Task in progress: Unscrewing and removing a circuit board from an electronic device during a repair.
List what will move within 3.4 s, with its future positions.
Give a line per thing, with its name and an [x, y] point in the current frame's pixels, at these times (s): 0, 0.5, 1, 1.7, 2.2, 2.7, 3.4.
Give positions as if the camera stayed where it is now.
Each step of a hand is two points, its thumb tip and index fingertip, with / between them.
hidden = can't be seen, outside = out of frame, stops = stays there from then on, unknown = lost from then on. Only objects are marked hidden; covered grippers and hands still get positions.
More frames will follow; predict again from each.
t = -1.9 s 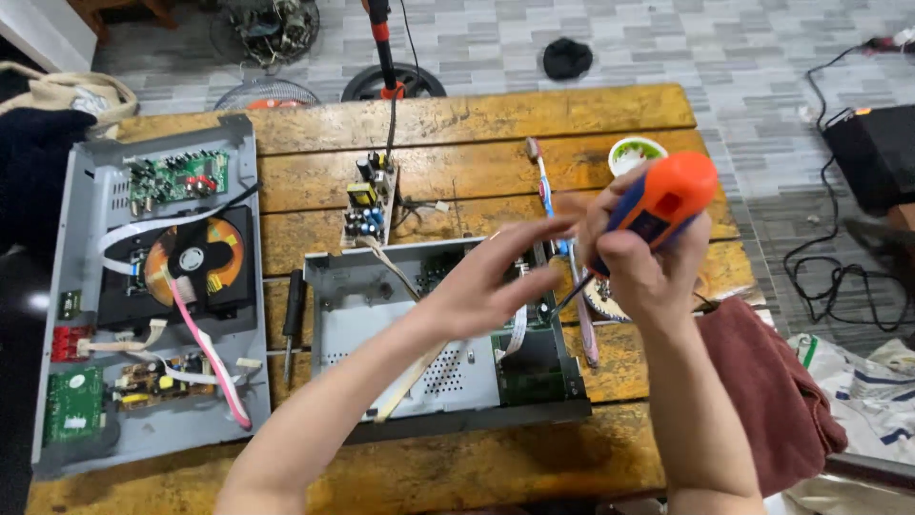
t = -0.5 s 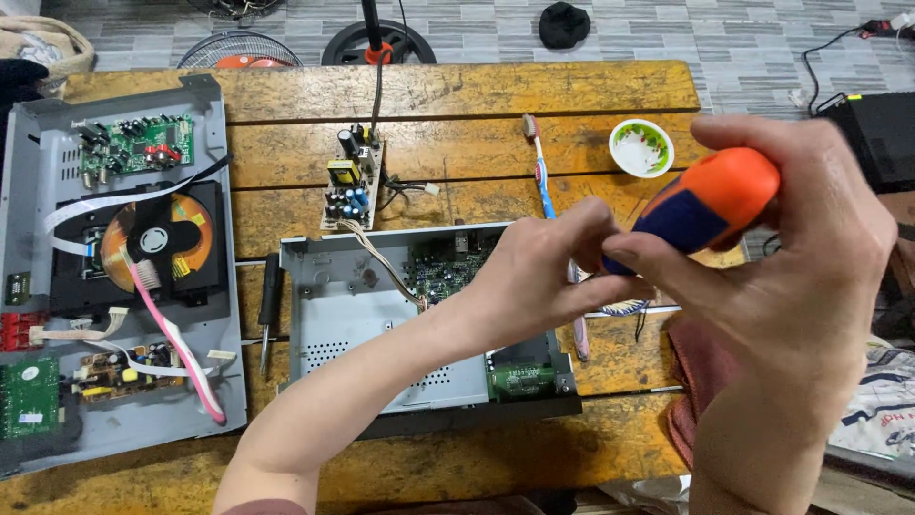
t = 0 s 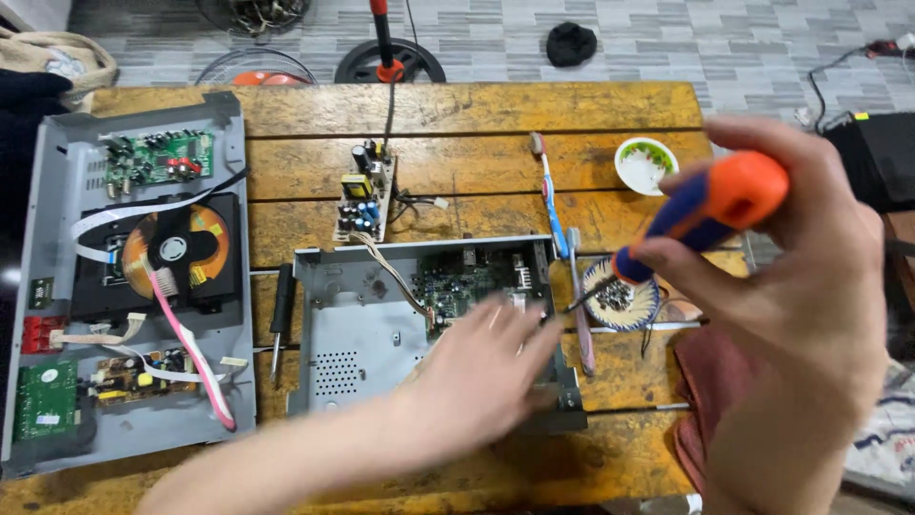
long screwdriver with orange and blue handle: [653, 246] [628, 257] [621, 223] [642, 242] [632, 225] [662, 245] [647, 216]
left hand: [550, 402]/[562, 316] [444, 442]/[434, 409] [450, 421]/[431, 394] [605, 271]/[632, 235] [638, 274]/[613, 235] [642, 280]/[668, 247] [636, 286]/[634, 236]
right hand: [635, 252]/[720, 125] [636, 267]/[703, 133] [606, 200]/[679, 96] [649, 260]/[707, 130] [606, 229]/[704, 148] [679, 263]/[706, 131] [604, 236]/[677, 123]

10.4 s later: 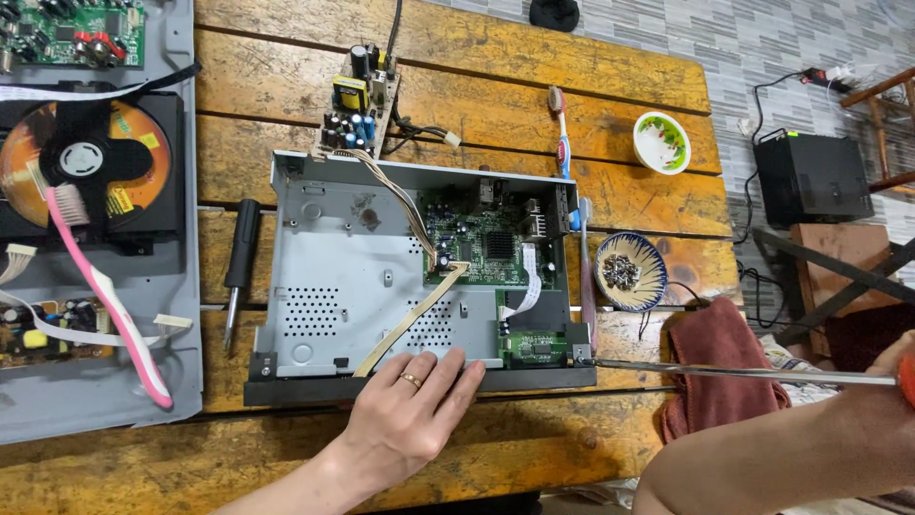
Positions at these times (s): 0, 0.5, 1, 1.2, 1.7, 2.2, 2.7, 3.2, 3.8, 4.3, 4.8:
long screwdriver with orange and blue handle: hidden hidden hidden [692, 374] [705, 317] [668, 299] [669, 309] stops
black-handled screwdriver: [239, 266] [239, 266] [239, 266] [239, 266] [239, 258] [472, 403] [615, 452] [681, 371] [663, 365] [648, 365] [644, 372]
left hand: [462, 387]/[479, 365] [460, 384]/[477, 363] [370, 334]/[388, 332] [245, 273]/[216, 286] [249, 267]/[217, 274] [451, 410]/[444, 404] [600, 509]/[585, 432] [516, 445]/[528, 402] [506, 430]/[528, 398] [503, 434]/[531, 399] [511, 449]/[530, 399]

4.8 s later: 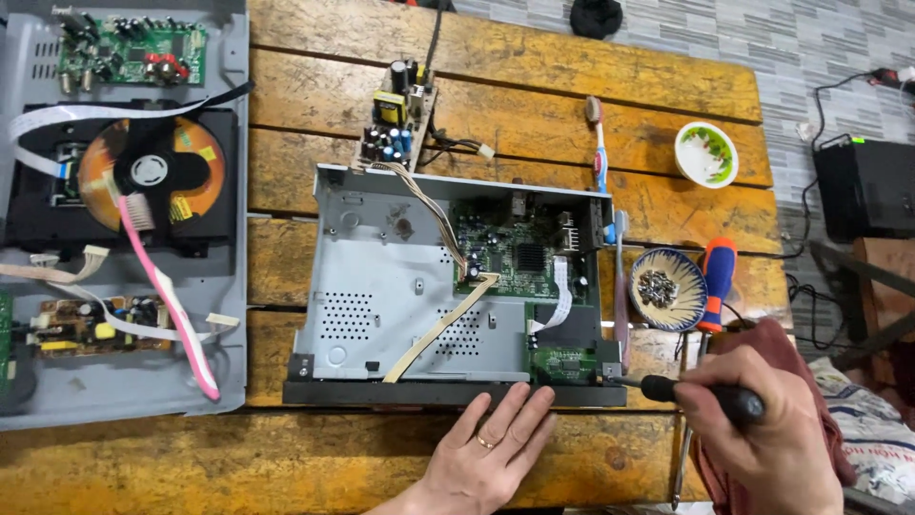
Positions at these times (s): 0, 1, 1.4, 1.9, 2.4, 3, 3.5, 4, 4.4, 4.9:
black-handled screwdriver: [678, 392] [705, 394] [719, 393] [712, 384] [706, 386] [680, 381] [690, 382] stops
left hand: [537, 460]/[558, 411] [678, 401]/[698, 389] [680, 404]/[695, 389] [675, 401]/[669, 371] [689, 404]/[687, 374] [673, 411]/[705, 361] [694, 416]/[689, 370] [683, 398]/[688, 367] [683, 414]/[672, 362] [525, 419]/[537, 386]
right hand: [680, 394]/[695, 389] [704, 385]/[757, 417] [702, 366]/[786, 435] [676, 359]/[730, 386] [670, 386]/[771, 422] [686, 374]/[736, 391] [687, 357]/[753, 395] [675, 372]/[736, 383] [688, 401]/[728, 385] [701, 384]/[742, 363]

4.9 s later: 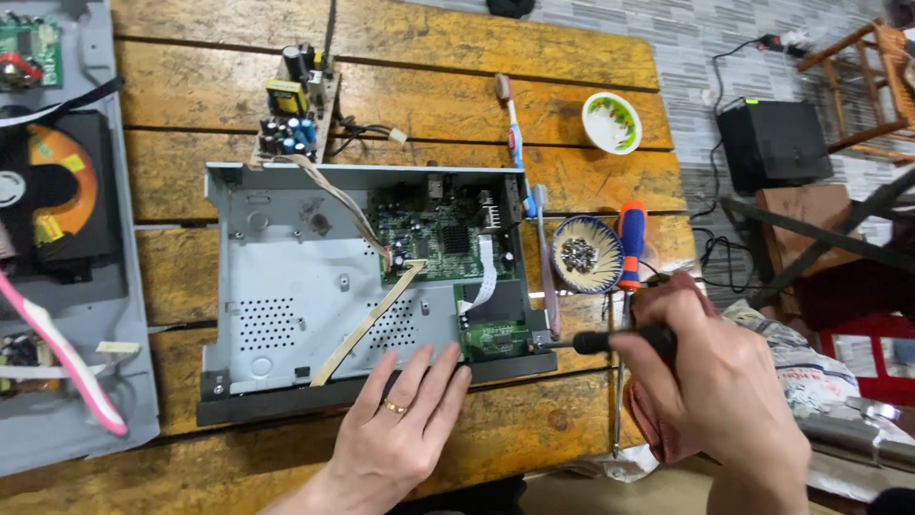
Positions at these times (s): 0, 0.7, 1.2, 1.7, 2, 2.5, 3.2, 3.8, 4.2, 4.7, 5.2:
black-handled screwdriver: [608, 342] [609, 360] [607, 355] [609, 348] [613, 349] [608, 342] [616, 346] [616, 343] [616, 331] [620, 349] [645, 361]
left hand: [456, 407]/[467, 372] [513, 408]/[498, 360] [421, 399]/[401, 358] [370, 409]/[334, 366] [361, 411]/[324, 363] [367, 411]/[330, 358] [370, 411]/[332, 357] [366, 410]/[331, 356] [428, 397]/[423, 369] [557, 340]/[568, 344] [551, 342]/[547, 341]
right hand: [617, 346]/[651, 320] [628, 384]/[619, 365] [610, 344]/[653, 336] [630, 354]/[625, 331] [645, 371]/[630, 332] [624, 354]/[636, 303] [632, 364]/[635, 331] [638, 359]/[627, 331] [630, 343]/[655, 300] [643, 364]/[646, 343] [686, 398]/[703, 366]

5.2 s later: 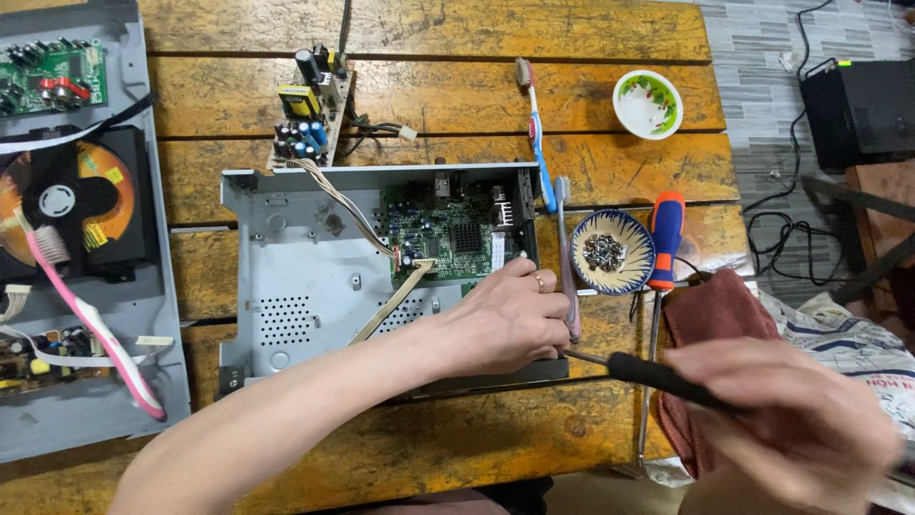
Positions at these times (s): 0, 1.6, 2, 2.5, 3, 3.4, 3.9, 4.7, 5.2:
black-handled screwdriver: [653, 376] [667, 286] [562, 281] [530, 289] [605, 290] [636, 373] [606, 377] [155, 426] [163, 410]
small open metal device chassis with green circuit boards: [387, 283] [387, 283] [387, 283] [387, 283] [387, 283] [387, 283] [415, 292] [384, 327] [392, 325]
left hand: [564, 345]/[559, 344] [244, 408]/[223, 365] [417, 405]/[402, 370] [414, 383]/[413, 373] [364, 411]/[351, 383] [188, 445]/[180, 396] [239, 436]/[217, 388] [234, 442]/[207, 388] [238, 439]/[208, 389]
right hand: [699, 420]/[719, 386] [628, 343]/[633, 317] [528, 297]/[538, 289] [505, 293]/[487, 277] [573, 284]/[557, 244] [579, 379]/[596, 306] [564, 359]/[581, 333] [103, 389]/[159, 401] [106, 371]/[167, 388]

